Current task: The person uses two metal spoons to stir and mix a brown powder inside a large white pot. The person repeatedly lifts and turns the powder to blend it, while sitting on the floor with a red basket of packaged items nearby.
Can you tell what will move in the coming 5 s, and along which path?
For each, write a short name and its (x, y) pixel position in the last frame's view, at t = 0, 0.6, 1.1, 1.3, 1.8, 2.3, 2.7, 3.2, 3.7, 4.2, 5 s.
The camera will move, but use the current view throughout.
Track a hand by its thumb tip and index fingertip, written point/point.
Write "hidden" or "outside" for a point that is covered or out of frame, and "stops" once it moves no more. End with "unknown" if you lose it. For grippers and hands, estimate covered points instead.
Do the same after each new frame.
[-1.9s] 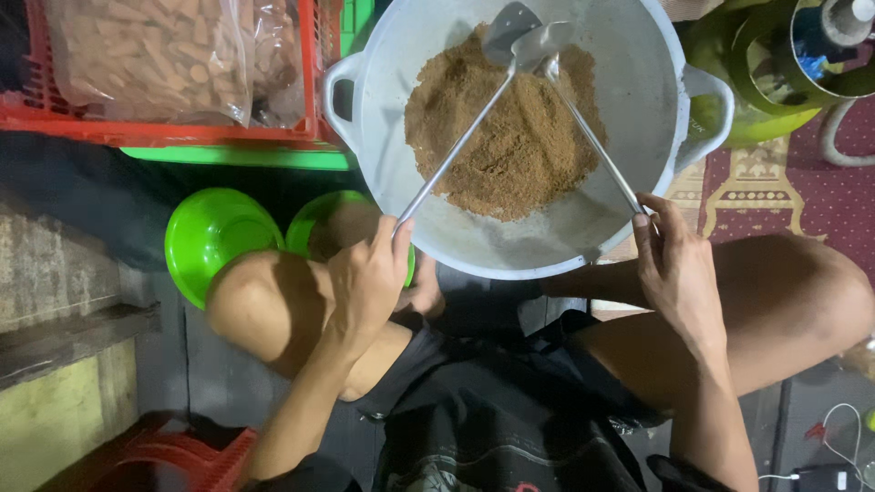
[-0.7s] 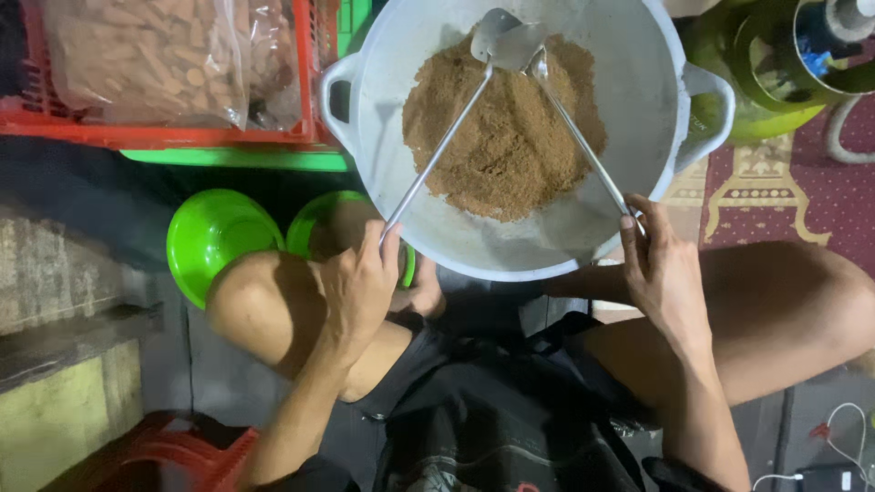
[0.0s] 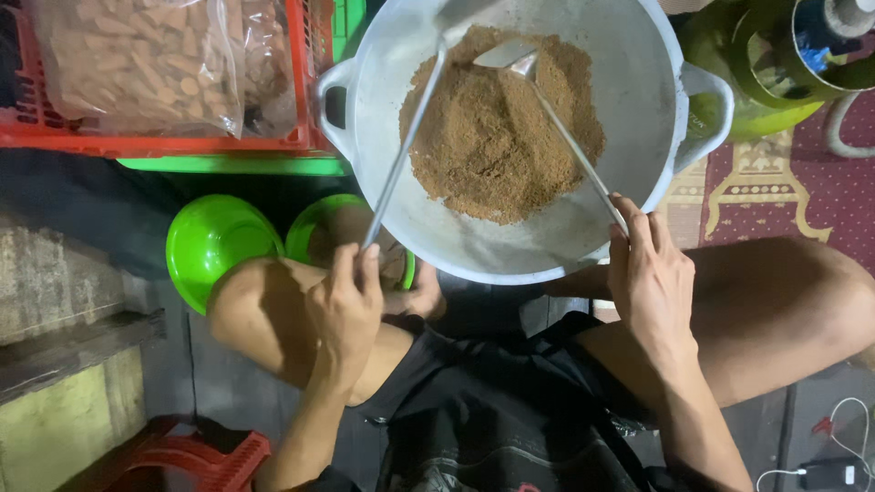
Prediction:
round metal slotted spoon: (413, 130) (441, 146) (444, 151) (425, 144) (380, 131) (394, 142) (384, 164) (399, 204) (385, 173) (380, 108) (408, 169)
long metal spatula: (569, 142) (558, 140) (560, 140) (553, 144) (646, 133) (594, 142) (645, 142) (603, 201) (644, 174) (617, 180) (615, 182)
left hand: (375, 249)/(365, 251) (386, 260)/(370, 261) (389, 256)/(375, 255) (382, 252)/(370, 252) (336, 232)/(324, 246) (352, 191)/(334, 212) (327, 231)/(308, 247) (348, 230)/(321, 250) (343, 232)/(323, 252) (343, 168)/(319, 177) (361, 216)/(340, 243)
right hand: (616, 230)/(614, 198) (607, 238)/(603, 203) (606, 236)/(603, 202) (602, 238)/(598, 206) (716, 211)/(705, 177) (654, 173)/(635, 152) (754, 240)/(742, 212) (671, 227)/(669, 231) (698, 224)/(693, 193) (694, 238)/(687, 207) (664, 228)/(652, 199)

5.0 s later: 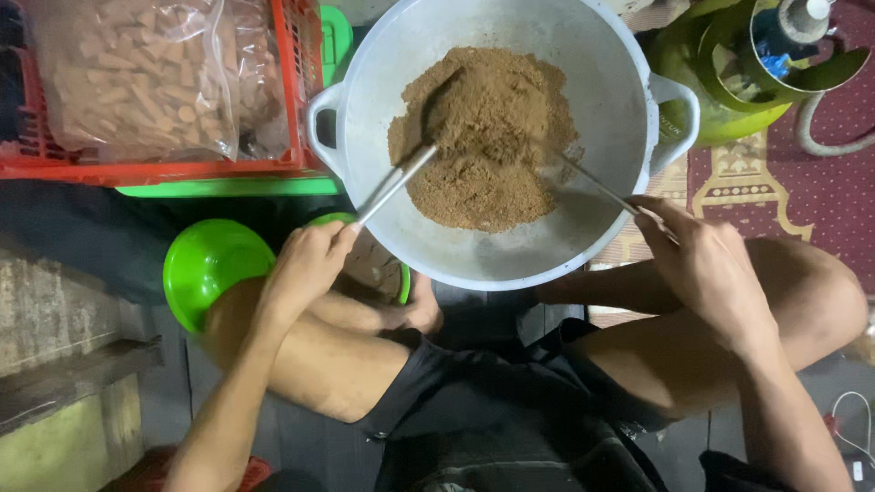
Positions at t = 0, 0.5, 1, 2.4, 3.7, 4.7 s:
round metal slotted spoon: (399, 182) (355, 157) (399, 188) (374, 189) (361, 214) (394, 185)
long metal spatula: (597, 184) (653, 138) (574, 185) (622, 181) (607, 197) (599, 109)
left hand: (355, 229)/(336, 256) (315, 221)/(291, 239) (353, 233)/(338, 257) (330, 232)/(308, 254) (313, 250)/(279, 271) (337, 246)/(312, 262)
right hand: (647, 226)/(634, 199) (758, 203)/(724, 162) (636, 229)/(619, 198) (726, 216)/(726, 215) (664, 215)/(666, 203) (658, 147)/(641, 124)

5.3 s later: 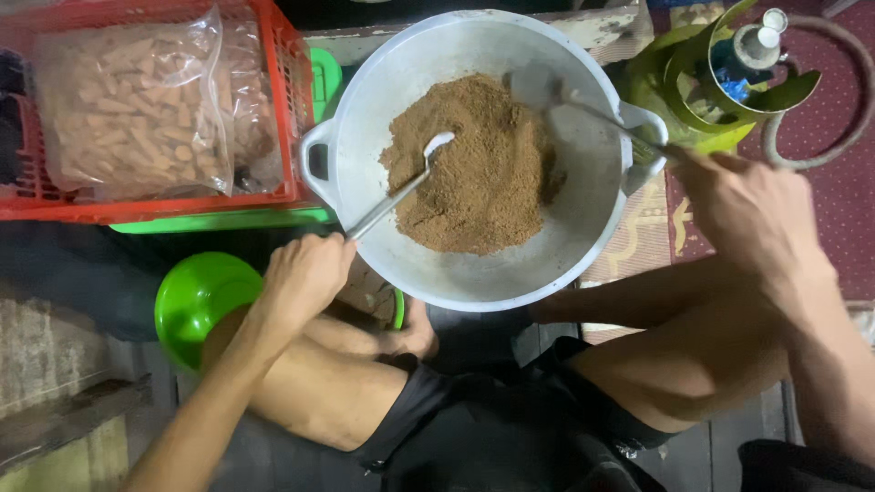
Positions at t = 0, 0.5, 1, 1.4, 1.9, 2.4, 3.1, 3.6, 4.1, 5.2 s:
round metal slotted spoon: (392, 201) (380, 206) (380, 212) (358, 191) (381, 234) (390, 207) (383, 183) (383, 213) (397, 198) (389, 200)
long metal spatula: (614, 126) (625, 188) (575, 185) (617, 138) (571, 218) (606, 194) (600, 146) (593, 183) (562, 190) (581, 148)
left hand: (353, 242)/(330, 260) (335, 246)/(315, 267) (330, 250)/(316, 276) (314, 248)/(290, 271) (344, 278)/(323, 302) (341, 266)/(326, 294) (341, 238)/(319, 259) (340, 259)/(319, 281) (356, 244)/(335, 264) (349, 240)/(325, 260)
right hand: (696, 173)/(686, 157) (768, 240)/(747, 248) (663, 227)/(654, 214) (761, 217)/(740, 191) (634, 249)/(656, 261) (744, 268)/(732, 289) (664, 201)/(659, 168) (681, 240)/(672, 228) (617, 227)/(607, 201) (637, 183)/(616, 157)

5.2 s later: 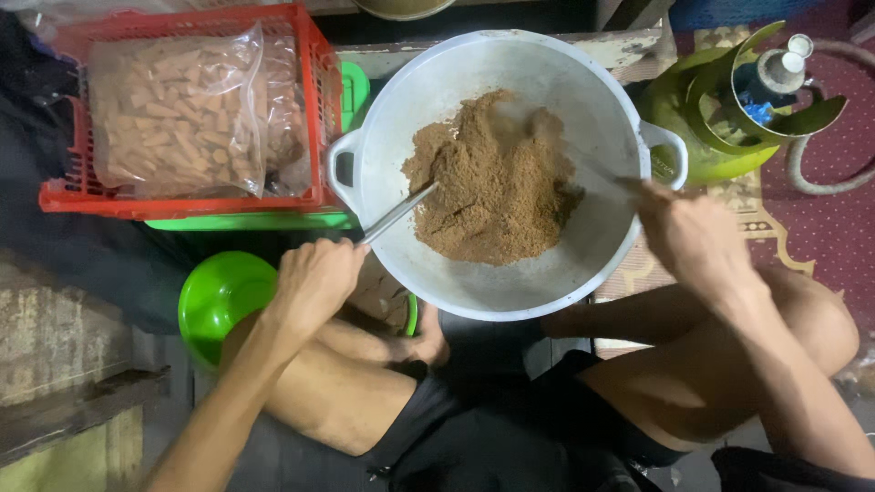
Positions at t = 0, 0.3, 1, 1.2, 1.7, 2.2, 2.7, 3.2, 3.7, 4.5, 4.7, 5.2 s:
round metal slotted spoon: (405, 210) (382, 213) (413, 216) (416, 197) (381, 207) (404, 233) (390, 217) (378, 228) (413, 262) (388, 214) (391, 188) (390, 217)
long metal spatula: (595, 165) (612, 160) (575, 207) (585, 181) (629, 192) (573, 233) (600, 174) (584, 208) (614, 214) (610, 140) (574, 186) (639, 184)
left hand: (365, 248)/(341, 266) (339, 257)/(313, 272) (376, 257)/(358, 280) (373, 247)/(352, 266) (341, 263)/(316, 282) (360, 271)/(344, 299) (342, 270)/(325, 287) (325, 282)/(298, 301) (365, 292)/(336, 316) (343, 264)/(317, 278) (340, 250)/(313, 260) (349, 265)/(327, 282)
right hand: (649, 201)/(629, 175) (702, 219)/(683, 192) (625, 236)/(606, 216) (640, 236)/(627, 197) (751, 253)/(760, 279) (621, 262)/(614, 247) (706, 243)/(692, 211) (716, 266)/(705, 271) (683, 243)/(710, 256) (667, 197)/(653, 166) (620, 218)/(608, 183) (772, 267)/(754, 273)

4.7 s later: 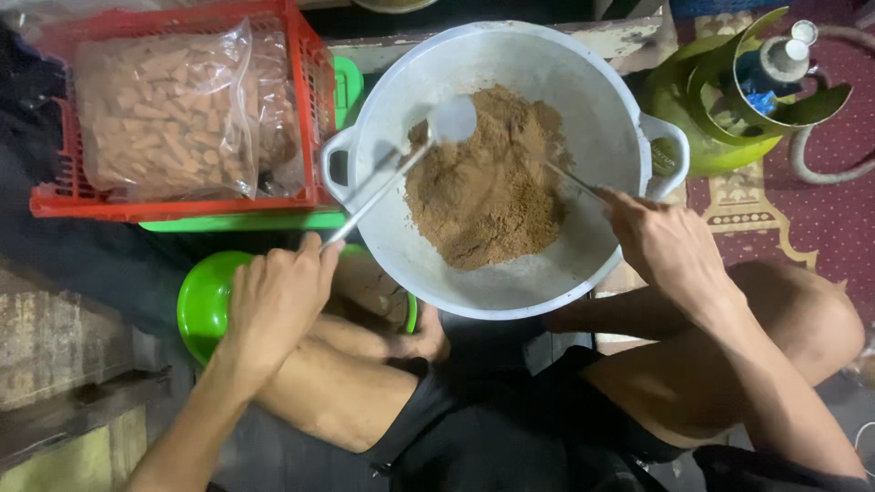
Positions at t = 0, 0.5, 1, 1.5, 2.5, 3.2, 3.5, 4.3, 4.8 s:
round metal slotted spoon: (387, 186) (387, 215) (401, 227) (387, 190) (418, 205) (394, 191) (404, 217) (388, 220) (410, 196)
long metal spatula: (574, 180) (641, 177) (574, 212) (584, 173) (564, 190) (585, 232) (590, 237) (615, 195) (571, 204)
left hand: (336, 250)/(310, 260) (346, 264)/(325, 282) (357, 262)/(341, 284) (348, 248)/(326, 257) (376, 247)/(357, 264) (358, 236)/(342, 257) (363, 260)/(347, 279) (344, 270)/(327, 286) (372, 243)/(354, 261)
right hand: (622, 213)/(609, 177) (776, 260)/(758, 266) (652, 245)/(639, 241) (682, 230)/(637, 191) (632, 254)/(609, 211) (646, 270)/(638, 247) (646, 275)/(631, 246) (764, 263)/(755, 284) (623, 246)/(610, 218)

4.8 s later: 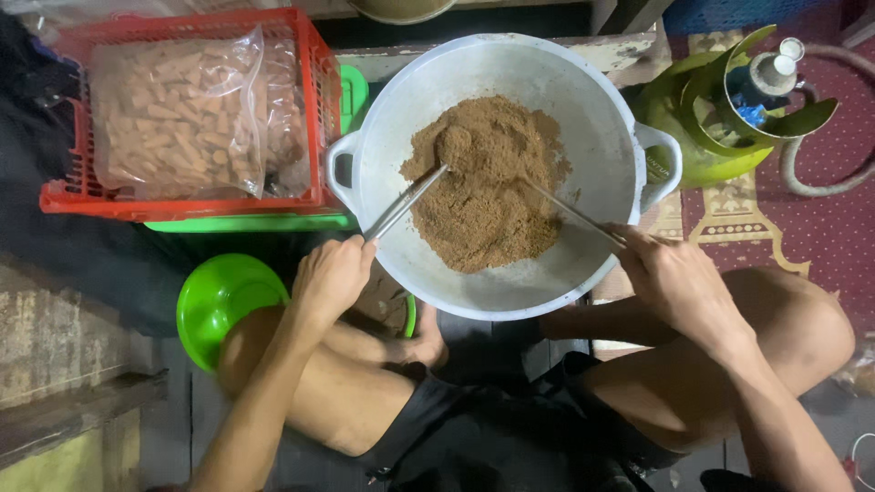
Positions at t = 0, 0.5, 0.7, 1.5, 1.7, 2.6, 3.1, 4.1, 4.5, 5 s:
round metal slotted spoon: (412, 198) (395, 168) (384, 162) (406, 231) (424, 223) (395, 196) (390, 179) (381, 239) (393, 232) (375, 140)
long metal spatula: (569, 208) (555, 184) (573, 212) (575, 227) (553, 220) (569, 162) (615, 150) (581, 194) (580, 175) (628, 235)
left hand: (374, 243)/(355, 261) (348, 223)/(329, 241) (355, 211)/(336, 226) (371, 267)/(352, 290) (389, 262)/(374, 287) (347, 264)/(322, 274) (356, 226)/(341, 245) (348, 259)/(321, 268) (355, 270)/(337, 283) (345, 183)/(320, 199)
right hand: (619, 248)/(607, 222) (613, 228)/(597, 204) (643, 258)/(631, 226) (626, 253)/(614, 238) (602, 255)/(584, 234) (619, 207)/(614, 175) (678, 196)/(668, 170) (637, 207)/(622, 195) (670, 217)/(648, 187) (690, 234)/(689, 227)

